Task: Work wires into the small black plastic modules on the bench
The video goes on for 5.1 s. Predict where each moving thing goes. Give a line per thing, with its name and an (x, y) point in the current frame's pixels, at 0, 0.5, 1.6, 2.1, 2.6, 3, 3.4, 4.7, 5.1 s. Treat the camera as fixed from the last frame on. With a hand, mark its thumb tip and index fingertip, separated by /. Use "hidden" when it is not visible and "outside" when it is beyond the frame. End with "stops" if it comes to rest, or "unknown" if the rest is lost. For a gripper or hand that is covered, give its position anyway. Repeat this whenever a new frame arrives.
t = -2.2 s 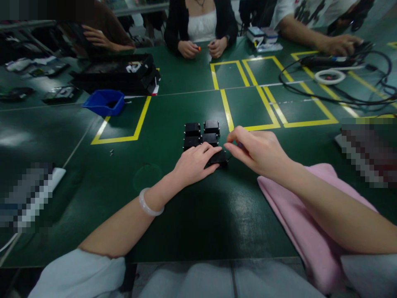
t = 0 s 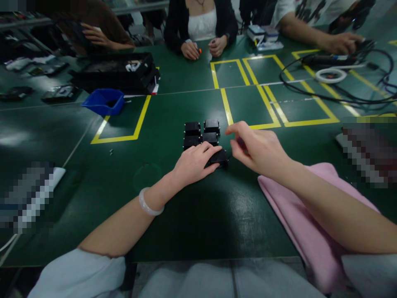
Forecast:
right hand: (234, 143)/(227, 134) (235, 142)/(229, 135) (229, 144)/(233, 142) (228, 146)/(232, 144) (228, 145)/(232, 143) (230, 144)/(232, 142) (232, 145)/(230, 141) (234, 142)/(228, 135) (232, 141)/(230, 139)

